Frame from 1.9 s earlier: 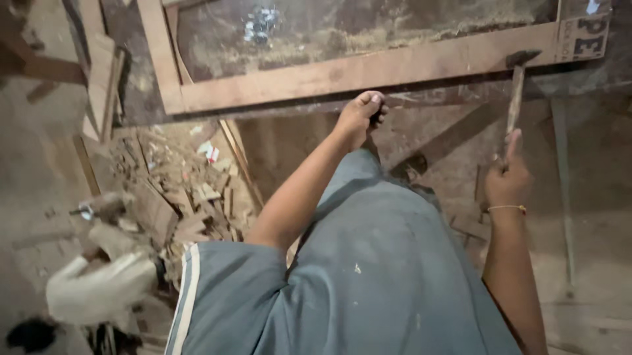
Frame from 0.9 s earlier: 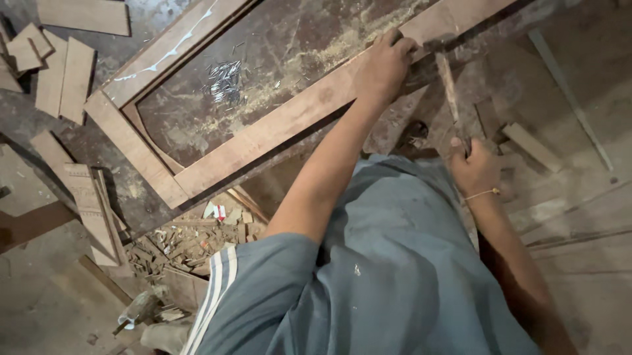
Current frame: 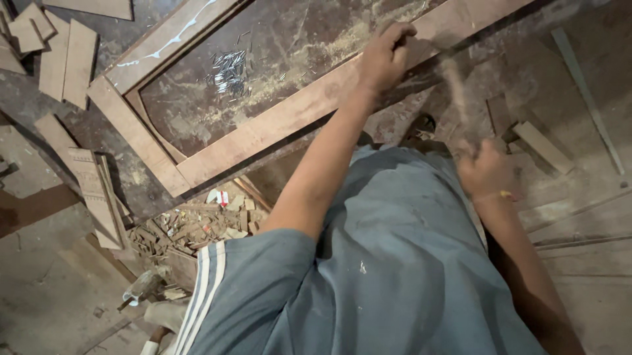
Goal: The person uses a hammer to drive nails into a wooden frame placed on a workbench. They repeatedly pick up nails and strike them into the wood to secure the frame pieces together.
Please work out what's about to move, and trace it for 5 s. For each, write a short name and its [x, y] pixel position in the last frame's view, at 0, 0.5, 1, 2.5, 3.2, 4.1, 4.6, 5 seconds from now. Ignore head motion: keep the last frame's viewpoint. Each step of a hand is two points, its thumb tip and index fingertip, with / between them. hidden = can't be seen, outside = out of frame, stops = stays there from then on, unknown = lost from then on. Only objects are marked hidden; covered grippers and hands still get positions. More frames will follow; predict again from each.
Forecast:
wooden-handled hammer: [457, 91] [466, 81] [556, 145] [490, 84] [539, 89] [520, 119] [512, 131] [520, 143]
left hand: [402, 44]/[411, 29] [395, 30]/[403, 15] [405, 29]/[404, 21] [456, 46]/[460, 37] [451, 43]/[458, 30] [438, 43]/[441, 20] outside outside
right hand: [464, 141]/[479, 148] [463, 138]/[480, 152] [480, 150]/[489, 163] [482, 140]/[493, 151] [500, 143]/[509, 149] [483, 144]/[492, 159] [487, 175]/[489, 190] [493, 183]/[492, 194]

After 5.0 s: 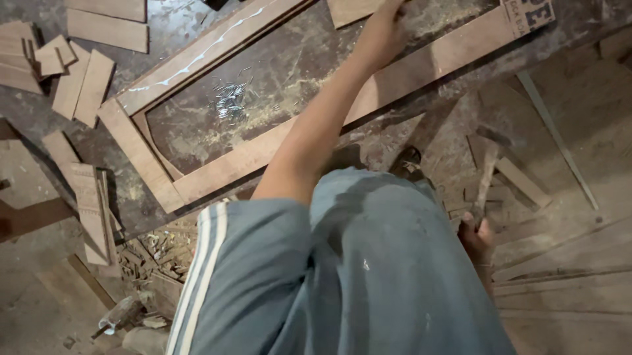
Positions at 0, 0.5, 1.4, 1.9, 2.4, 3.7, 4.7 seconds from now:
wooden-handled hammer: [487, 175] [447, 115] [433, 90] [448, 84] [444, 95] [455, 100] [431, 105]
left hand: [399, 26]/[401, 14] [412, 65]/[414, 56] [403, 67]/[407, 40] [392, 59]/[391, 32] [385, 56]/[390, 39] [366, 114]/[369, 116] [391, 81]/[394, 70]
right hand: [464, 211]/[466, 223] [444, 167]/[466, 136] [442, 149]/[445, 114] [454, 146]/[456, 111] [441, 143]/[446, 115] [453, 156]/[460, 126] [447, 159]/[445, 128]

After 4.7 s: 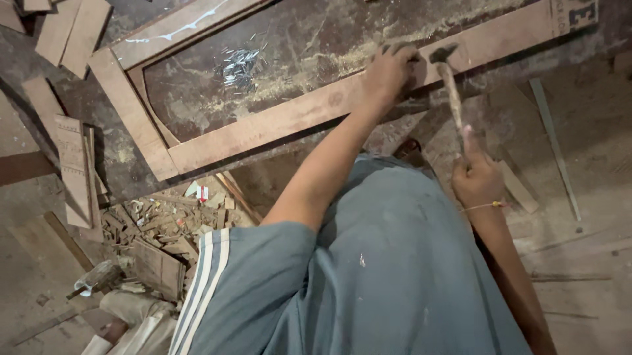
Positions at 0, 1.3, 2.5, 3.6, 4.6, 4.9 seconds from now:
wooden-handled hammer: [453, 99] [442, 96] [452, 94] [474, 99] [451, 95] [430, 86]
left hand: [411, 65]/[416, 54] [397, 66]/[401, 38] [413, 81]/[423, 55] [266, 61]/[266, 62] [375, 72]/[367, 57] [380, 69]/[380, 46]
right hand: [461, 159]/[466, 127] [459, 155]/[461, 123] [454, 155]/[462, 124] [464, 156]/[480, 125] [453, 140]/[464, 136] [446, 129]/[458, 123]

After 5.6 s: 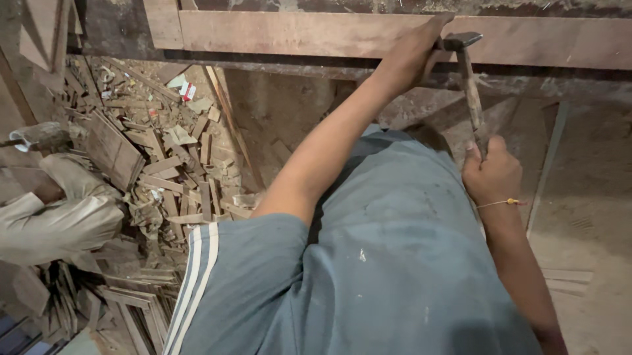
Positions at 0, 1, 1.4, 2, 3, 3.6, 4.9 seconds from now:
wooden-handled hammer: [471, 91] [511, 103] [494, 101] [477, 99] [467, 69] [406, 40] [459, 48]
left hand: [440, 52]/[449, 14] [410, 25]/[417, 11] [411, 25]/[418, 12] [416, 22]/[417, 4] [354, 51]/[358, 35] [346, 14]/[347, 6] outside
right hand: [469, 145]/[485, 147] [478, 141]/[490, 145] [465, 139]/[478, 144] [466, 144]/[480, 151] [460, 125]/[476, 115] [425, 81]/[450, 88] [433, 82]/[439, 78]

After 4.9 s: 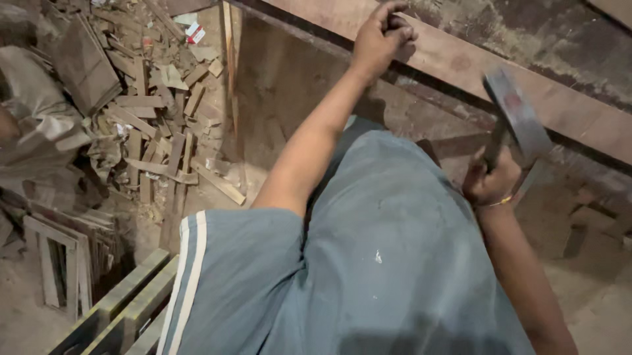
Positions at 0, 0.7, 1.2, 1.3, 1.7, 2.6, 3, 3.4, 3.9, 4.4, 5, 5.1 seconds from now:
wooden-handled hammer: [504, 133] [470, 117] [463, 91] [461, 92] [474, 93] [488, 148] [451, 191] [434, 205] [422, 167] [416, 136] [414, 128] [420, 132]
left hand: [407, 32]/[405, 10] [418, 45]/[420, 32] [428, 53]/[430, 43] [426, 56]/[428, 45] [423, 51]/[430, 34] [390, 13]/[397, 4] [381, 42]/[387, 47] [413, 54]/[419, 35] [398, 81]/[408, 71] [403, 82]/[406, 73] [395, 77]/[401, 68] [396, 58]/[400, 54]
right hand: [472, 154]/[474, 149] [466, 161]/[481, 146] [471, 157]/[476, 120] [471, 157]/[475, 119] [473, 154]/[488, 126] [467, 195]/[490, 178] [435, 229]/[456, 214] [413, 243]/[436, 233] [397, 210]/[417, 200] [399, 183]/[418, 163] [399, 180]/[417, 154] [398, 182]/[418, 161]

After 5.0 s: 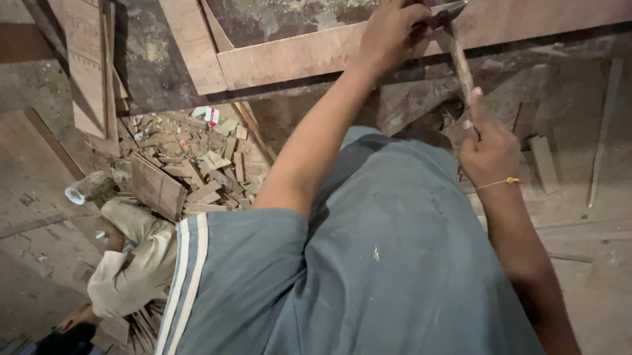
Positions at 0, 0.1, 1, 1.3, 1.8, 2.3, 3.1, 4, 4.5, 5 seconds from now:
wooden-handled hammer: [462, 65] [470, 66] [475, 92] [474, 83] [468, 96] [467, 96] [545, 136] [548, 79] [540, 90] [573, 99]
left hand: [422, 29]/[423, 17] [415, 11]/[417, 5] [407, 27]/[411, 10] [408, 24]/[413, 11] outside outside [499, 14]/[501, 21] [519, 32]/[526, 19] [511, 42]/[523, 7] [495, 40]/[514, 16]
right hand: [469, 126]/[477, 89] [468, 128]/[480, 96] [470, 146]/[480, 121] [470, 141]/[467, 125] [461, 147]/[473, 129] [460, 148]/[473, 118] [510, 185]/[544, 164] [531, 143]/[557, 104] [531, 143]/[558, 109] [535, 150]/[569, 125]

